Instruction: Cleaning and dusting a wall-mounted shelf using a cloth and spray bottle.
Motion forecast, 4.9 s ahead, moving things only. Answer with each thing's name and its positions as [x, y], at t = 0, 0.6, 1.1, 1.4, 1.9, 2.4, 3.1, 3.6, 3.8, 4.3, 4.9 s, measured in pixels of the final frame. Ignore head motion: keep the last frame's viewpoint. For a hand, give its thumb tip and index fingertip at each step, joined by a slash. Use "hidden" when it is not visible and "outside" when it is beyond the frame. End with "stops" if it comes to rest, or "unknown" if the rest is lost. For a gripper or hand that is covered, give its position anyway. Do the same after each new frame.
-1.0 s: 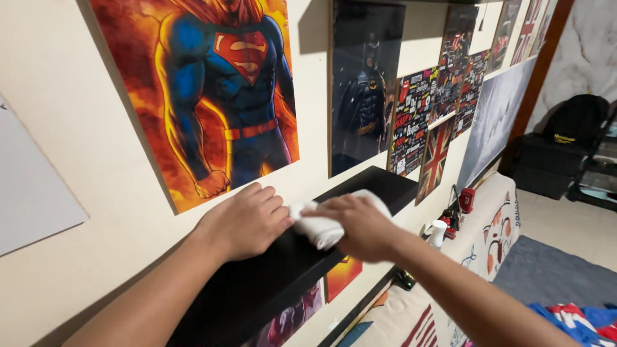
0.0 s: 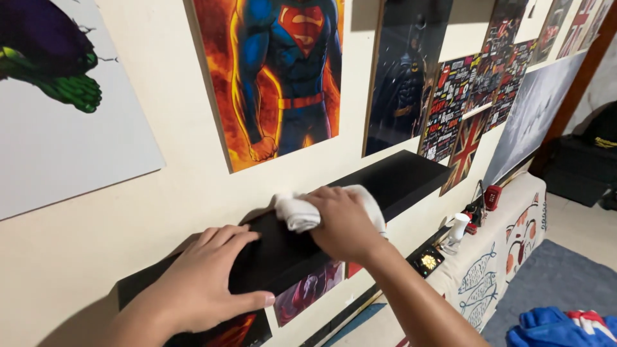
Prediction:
white cleaning cloth: [328, 210] [339, 209] [326, 237] [331, 224] [315, 220] [307, 222] [387, 190] [418, 170] [405, 170] [437, 153] [418, 203]
left hand: [268, 300]/[251, 234] [269, 299]/[253, 235] [268, 295]/[254, 235] [267, 294]/[253, 233] [258, 295]/[240, 232] [260, 293]/[245, 232] [310, 263]/[301, 211] [362, 236]/[348, 190] [376, 228]/[363, 187] [390, 213]/[372, 175] [425, 192]/[415, 162]
right hand: [316, 230]/[297, 200] [337, 230]/[313, 200] [326, 271]/[292, 232] [322, 252]/[300, 217] [304, 242]/[279, 213] [315, 238]/[280, 211] [384, 209]/[360, 186] [419, 185]/[401, 158] [409, 183]/[383, 165] [439, 161]/[430, 140] [438, 182]/[416, 172]

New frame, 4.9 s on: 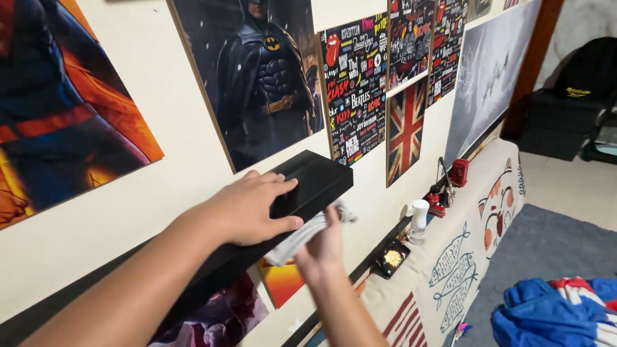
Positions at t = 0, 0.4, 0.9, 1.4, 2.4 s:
white cleaning cloth: [307, 234] [303, 237] [298, 247] [305, 227] [189, 336]
left hand: [297, 227]/[290, 182] [297, 227]/[289, 181] [294, 223]/[289, 179] [294, 218]/[286, 176] [157, 338]/[158, 252]
right hand: [326, 203]/[302, 192] [325, 203]/[298, 188] [320, 208]/[295, 201] [322, 194]/[297, 183] [224, 277]/[183, 273]

